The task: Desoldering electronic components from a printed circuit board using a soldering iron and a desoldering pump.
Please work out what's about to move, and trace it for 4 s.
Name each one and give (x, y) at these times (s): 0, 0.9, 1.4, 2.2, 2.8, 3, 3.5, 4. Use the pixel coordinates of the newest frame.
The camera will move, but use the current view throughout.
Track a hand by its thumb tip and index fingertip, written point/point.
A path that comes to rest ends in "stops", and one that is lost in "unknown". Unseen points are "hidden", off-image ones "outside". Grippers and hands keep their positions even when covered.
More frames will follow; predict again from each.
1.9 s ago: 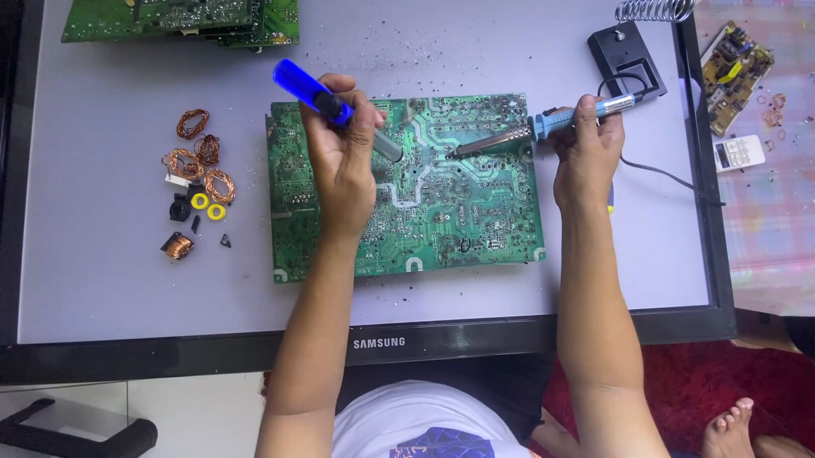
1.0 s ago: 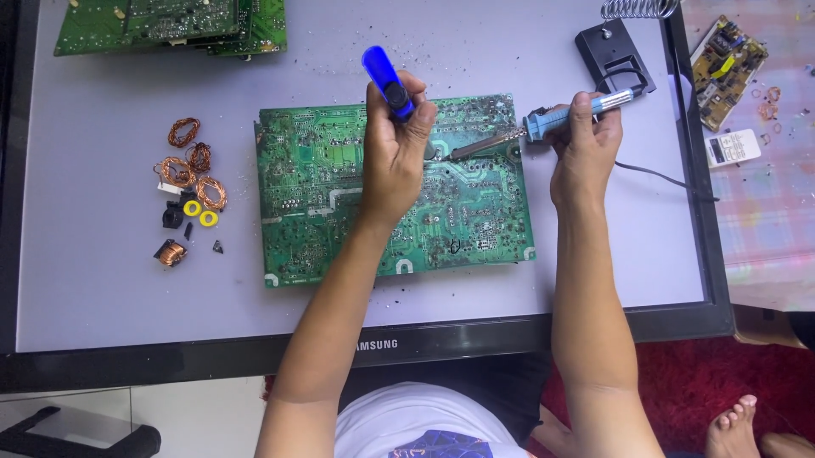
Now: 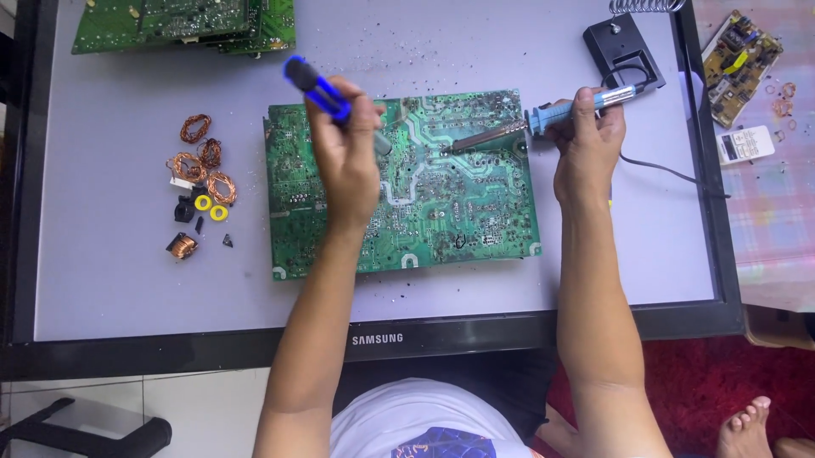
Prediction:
blue and silver desoldering pump: (343, 112) (345, 111) (335, 105) (409, 101) (448, 115) (430, 111) (341, 134) (358, 127)
left hand: (365, 104)/(362, 96) (347, 107)/(371, 102) (331, 98)/(357, 85) (435, 99)/(429, 76) (467, 125)/(469, 114) (447, 118)/(450, 98) (307, 128)/(360, 142) (351, 124)/(390, 139)
right hand: (585, 89)/(582, 94) (581, 92)/(582, 99) (579, 92)/(584, 100) (598, 90)/(599, 100) (600, 87)/(599, 99) (596, 89)/(600, 100) (593, 90)/(592, 99) (588, 91)/(592, 93)

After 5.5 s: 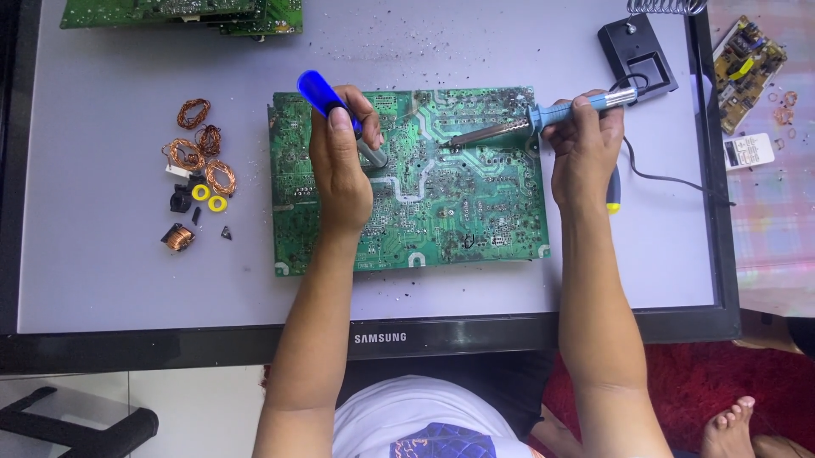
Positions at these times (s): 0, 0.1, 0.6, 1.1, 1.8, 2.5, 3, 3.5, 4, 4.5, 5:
blue and silver desoldering pump: (345, 121) (344, 121) (346, 121) (308, 117) (312, 136) (309, 139) (285, 134) (346, 125) (345, 126) (330, 126) (318, 116)
left hand: (342, 114)/(369, 114) (342, 115)/(371, 113) (344, 114)/(371, 114) (285, 103)/(300, 88) (271, 99)/(293, 104) (273, 101)/(296, 95) (233, 120)/(288, 115) (356, 113)/(389, 132) (360, 114)/(380, 110) (331, 113)/(361, 108) (344, 104)/(322, 102)
right hand: (580, 100)/(585, 102) (576, 94)/(584, 101) (571, 106)/(585, 104) (591, 100)/(601, 103) (574, 90)/(581, 98) (570, 97)/(575, 99) (579, 96)/(582, 104) (577, 104)/(586, 105) (576, 102)/(593, 105) (590, 107)/(607, 99) (580, 105)/(594, 102)

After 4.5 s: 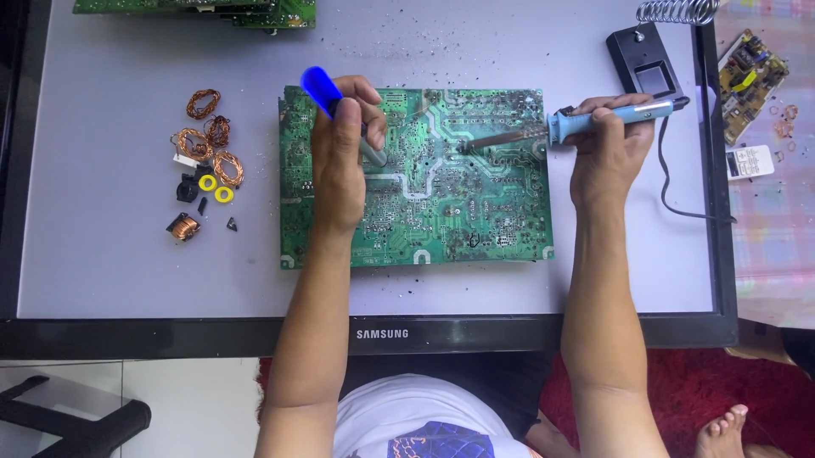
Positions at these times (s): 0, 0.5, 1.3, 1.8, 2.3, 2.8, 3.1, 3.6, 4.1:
blue and silver desoldering pump: (346, 120) (335, 109) (340, 100) (411, 91) (431, 93) (440, 96) (449, 101) (371, 109) (340, 118)
light blue soldering iron: (565, 126) (557, 125) (555, 125) (555, 127) (556, 127) (565, 129) (567, 128) (553, 125) (548, 127)
left hand: (349, 106)/(377, 103) (361, 98)/(339, 95) (365, 100)/(357, 71) (437, 95)/(427, 64) (459, 99)/(447, 77) (466, 103)/(456, 82) (471, 107)/(463, 92) (395, 112)/(386, 102) (307, 117)/(358, 113)
right hand: (599, 112)/(616, 105) (589, 110)/(603, 107) (590, 109)/(603, 106) (586, 118)/(603, 108) (584, 111)/(601, 108) (601, 109)/(612, 112) (602, 110)/(614, 112) (588, 102)/(596, 103) (584, 102)/(592, 103)

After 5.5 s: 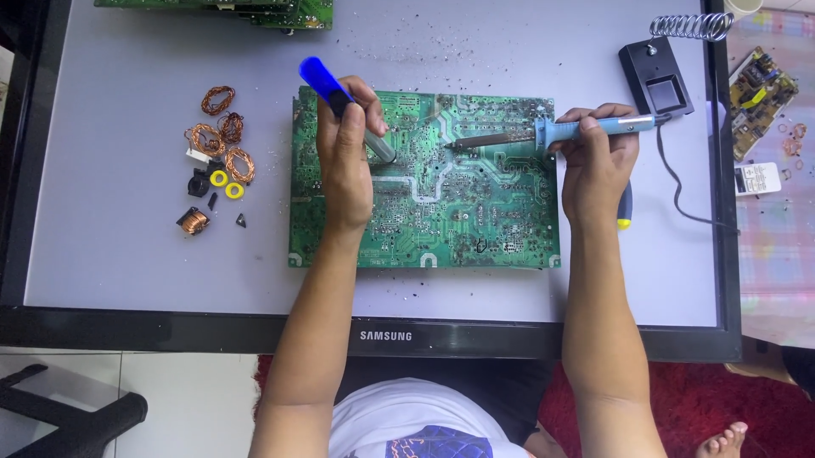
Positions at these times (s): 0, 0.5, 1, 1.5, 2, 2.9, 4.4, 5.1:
blue and silver desoldering pump: (349, 112) (340, 112) (348, 105) (370, 92) (411, 87) (431, 97) (370, 110) (307, 94)
light blue soldering iron: (550, 132) (551, 141) (545, 153) (546, 159) (537, 172) (555, 171) (563, 140) (541, 145)
left hand: (356, 110)/(372, 99) (359, 110)/(351, 83) (369, 104)/(356, 75) (396, 94)/(381, 62) (439, 88)/(423, 60) (457, 101)/(449, 77) (373, 101)/(395, 99) (326, 84)/(310, 57)
right hand: (585, 121)/(597, 118) (578, 127)/(597, 124) (566, 147)/(590, 144) (562, 152)/(577, 149) (556, 204)/(549, 184) (578, 200)/(572, 182) (601, 115)/(612, 116) (572, 120)/(590, 115)

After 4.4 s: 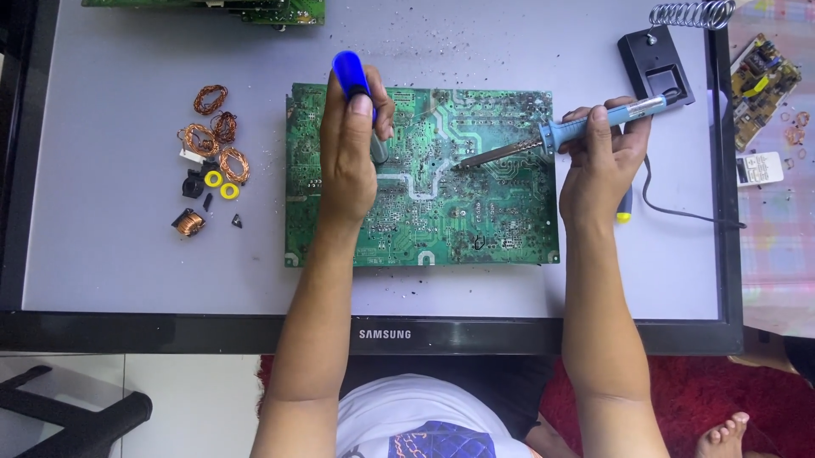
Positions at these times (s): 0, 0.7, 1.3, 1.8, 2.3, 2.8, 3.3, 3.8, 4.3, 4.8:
blue and silver desoldering pump: (362, 108) (297, 93) (302, 93) (308, 95) (318, 96) (332, 98) (356, 102) (364, 103) (389, 106) (382, 107)
light blue soldering iron: (560, 134) (538, 140) (532, 146) (557, 148) (557, 138) (568, 137) (571, 133) (581, 136) stops
left hand: (364, 99)/(387, 97) (316, 83)/(298, 55) (317, 84)/(309, 67) (323, 84)/(318, 68) (331, 87)/(326, 72) (350, 90)/(342, 73) (377, 97)/(368, 77) (387, 98)/(372, 77) (415, 108)/(404, 74) (402, 105)/(398, 82)
right hand: (599, 108)/(611, 108) (570, 114)/(588, 108) (559, 117)/(575, 115) (589, 110)/(596, 107) (592, 107)/(600, 105) (607, 104)/(612, 103) (608, 103)/(615, 100) (622, 102)/(626, 96) (615, 101)/(622, 87) (616, 100)/(624, 83)

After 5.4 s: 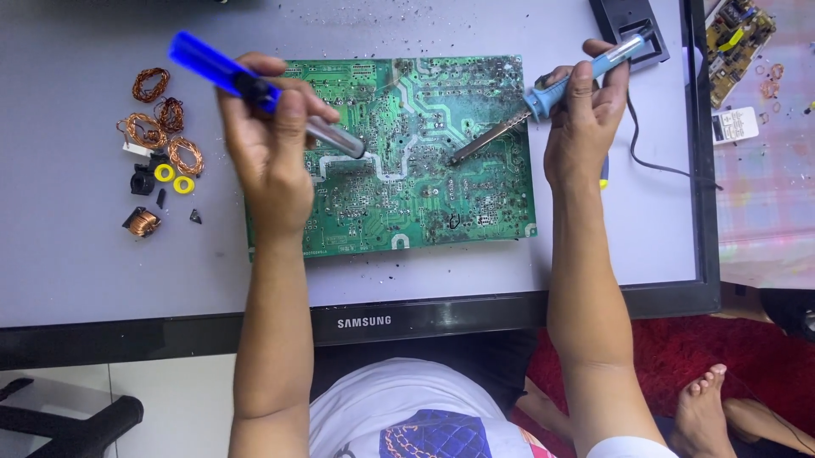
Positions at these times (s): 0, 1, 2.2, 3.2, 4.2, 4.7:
blue and silver desoldering pump: (270, 98) (214, 116) (218, 119) (204, 123) (219, 145) (221, 145)
light blue soldering iron: (548, 99) (552, 104) (526, 107) (525, 97) (490, 125) (463, 148)
left hand: (290, 92)/(280, 69) (181, 95)/(192, 92) (185, 94)/(198, 93) (164, 104)/(179, 96) (181, 129)/(196, 121) (185, 130)/(196, 122)
right hand: (582, 63)/(588, 46) (589, 61)/(586, 45) (555, 66)/(553, 50) (563, 65)/(566, 69) (524, 98)/(529, 91) (491, 119)/(502, 112)

